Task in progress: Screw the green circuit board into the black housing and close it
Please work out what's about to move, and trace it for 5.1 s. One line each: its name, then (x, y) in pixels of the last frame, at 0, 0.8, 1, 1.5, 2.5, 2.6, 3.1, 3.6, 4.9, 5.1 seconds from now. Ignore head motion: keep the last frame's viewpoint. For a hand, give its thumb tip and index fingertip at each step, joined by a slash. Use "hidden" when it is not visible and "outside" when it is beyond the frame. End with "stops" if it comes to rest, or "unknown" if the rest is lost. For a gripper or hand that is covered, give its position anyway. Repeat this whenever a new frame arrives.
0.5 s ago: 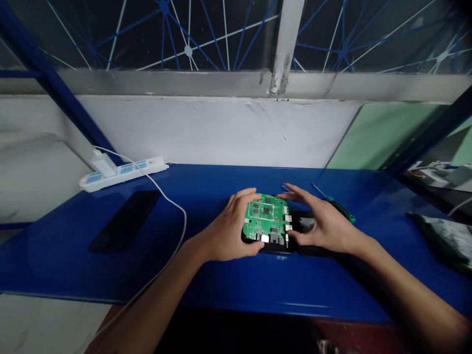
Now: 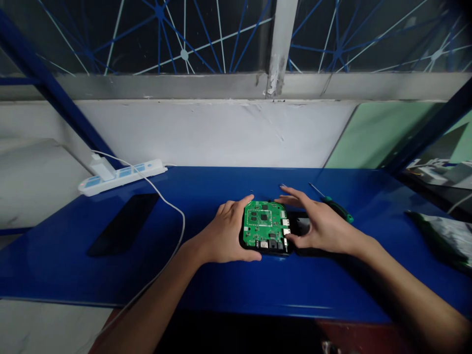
green circuit board: (265, 225) (264, 230) (265, 231) (264, 232) (258, 240) (257, 238) (256, 249) stops
black housing tray: (269, 251) (269, 251) (269, 253) (266, 249) (262, 251) (262, 252) (259, 258) stops
black housing cover with white label: (302, 229) (302, 229) (302, 229) (302, 229) (311, 222) (298, 213) (250, 207) (251, 207) (250, 211) (250, 213)
left hand: (258, 259)/(256, 196) (256, 261)/(255, 210) (258, 266)/(254, 216) (261, 268)/(252, 222) (254, 267)/(246, 219) (260, 260)/(251, 204) (258, 237)/(254, 177) (251, 235)/(248, 180) (254, 231)/(256, 184) (258, 230)/(264, 188)
right hand: (291, 235)/(280, 186) (288, 235)/(277, 189) (286, 234)/(275, 194) (290, 208)/(288, 181) (310, 250)/(303, 188) (298, 242)/(293, 180) (260, 238)/(256, 177) (268, 237)/(267, 177) (265, 230)/(265, 180) (263, 230)/(264, 184)

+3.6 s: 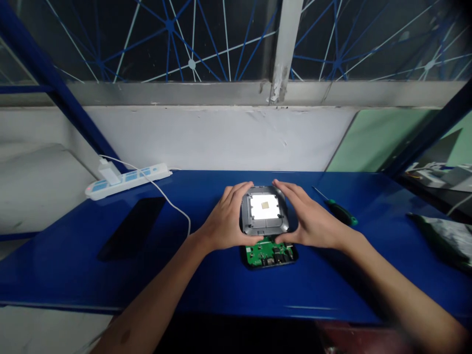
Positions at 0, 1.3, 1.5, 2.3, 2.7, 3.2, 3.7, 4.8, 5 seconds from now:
black housing cover with white label: (264, 210) (264, 215) (265, 216) (252, 213) (263, 201) (269, 198) (262, 204) (263, 233) (263, 233)
left hand: (259, 238)/(257, 184) (262, 234)/(265, 188) (266, 233)/(273, 192) (277, 253)/(247, 179) (264, 232)/(242, 172) (254, 222)/(260, 184) (254, 225)/(256, 188) (264, 273)/(264, 216) (261, 268)/(265, 216)
right hand: (277, 240)/(275, 181) (273, 232)/(274, 184) (272, 233)/(274, 187) (270, 252)/(276, 181) (276, 233)/(288, 170) (282, 226)/(290, 169) (280, 226)/(288, 172) (297, 267)/(274, 199) (296, 268)/(273, 200)

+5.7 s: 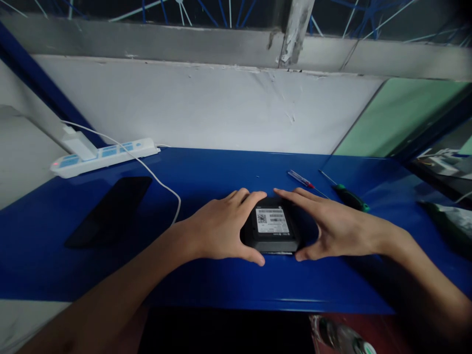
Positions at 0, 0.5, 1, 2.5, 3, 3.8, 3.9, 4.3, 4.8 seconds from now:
screwdriver with clear and red handle: (306, 183) (306, 183) (306, 183) (306, 174) (306, 176) (307, 183) (307, 180) (295, 174) (285, 174)
left hand: (264, 265)/(265, 198) (263, 270)/(260, 206) (266, 268)/(261, 208) (268, 266)/(264, 211) stops
right hand: (299, 258)/(277, 189) (294, 257)/(276, 190) (293, 258)/(274, 191) (312, 164)/(315, 149) (317, 162)/(319, 148) (312, 168)/(311, 152) (314, 166)/(316, 150) (302, 169)/(310, 163) (292, 172)/(300, 168)

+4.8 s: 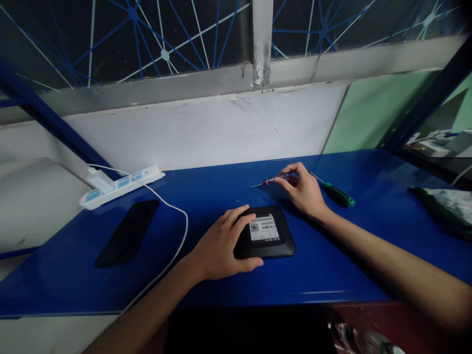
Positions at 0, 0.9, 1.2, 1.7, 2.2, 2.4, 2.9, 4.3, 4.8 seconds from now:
screwdriver with clear and red handle: (270, 181) (289, 192) (290, 195) (288, 200) (288, 195) (281, 182) (260, 191) (264, 204) (266, 201)
left hand: (259, 263)/(256, 218) (257, 254)/(252, 216) (256, 249)/(251, 216) (256, 249)/(252, 215) (256, 249)/(252, 216) (257, 252)/(251, 225) (256, 253)/(251, 227) (233, 230)/(243, 231) (238, 232)/(249, 233)
right hand: (277, 178)/(284, 174) (291, 171)/(289, 166) (290, 175)/(288, 169) (285, 180)/(282, 173) (287, 175)/(285, 169) (293, 169)/(294, 163) (269, 186)/(275, 182) (272, 187)/(273, 183) (276, 182)/(278, 175)

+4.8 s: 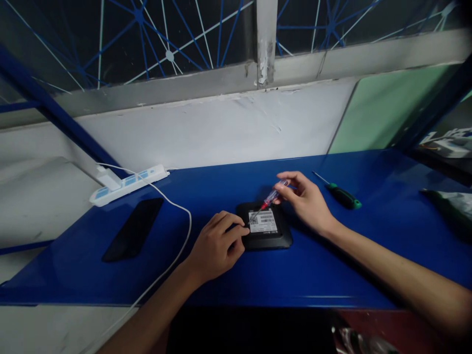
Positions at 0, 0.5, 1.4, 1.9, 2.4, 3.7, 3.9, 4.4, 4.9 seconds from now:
screwdriver with clear and red handle: (268, 202) (291, 183) (286, 184) stops
left hand: (238, 232)/(250, 234) (236, 228)/(245, 229) (246, 231)/(247, 227) (246, 231)/(247, 227) (247, 232)/(247, 227) (260, 254)/(250, 216) (262, 265)/(250, 217) (261, 264)/(250, 217) (258, 263)/(251, 217)
right hand: (278, 183)/(281, 175) (301, 166)/(302, 158) (299, 171)/(293, 155) (299, 172)/(293, 153) (295, 173)/(291, 156) (292, 173)/(293, 158) (291, 174)/(291, 156) (296, 173)/(298, 152) (290, 178)/(291, 154)

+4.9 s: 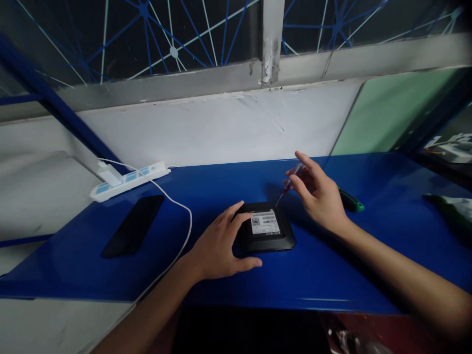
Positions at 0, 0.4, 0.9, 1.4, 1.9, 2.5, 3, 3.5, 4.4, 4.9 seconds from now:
screwdriver with clear and red handle: (288, 185) (294, 186) (289, 198) (287, 199) (289, 202) (288, 202) (287, 201) (287, 201) (289, 205) (291, 201)
left hand: (258, 263)/(252, 217) (257, 254)/(251, 217) (255, 247)/(248, 214) stops
right hand: (292, 178)/(294, 154) (298, 174)/(306, 151) (288, 184)/(286, 162) (296, 182)/(283, 167) (293, 185)/(283, 169) (294, 182)/(283, 167) (293, 180)/(286, 164) (289, 182)/(288, 163) (290, 184)/(283, 170) (288, 184)/(290, 166)

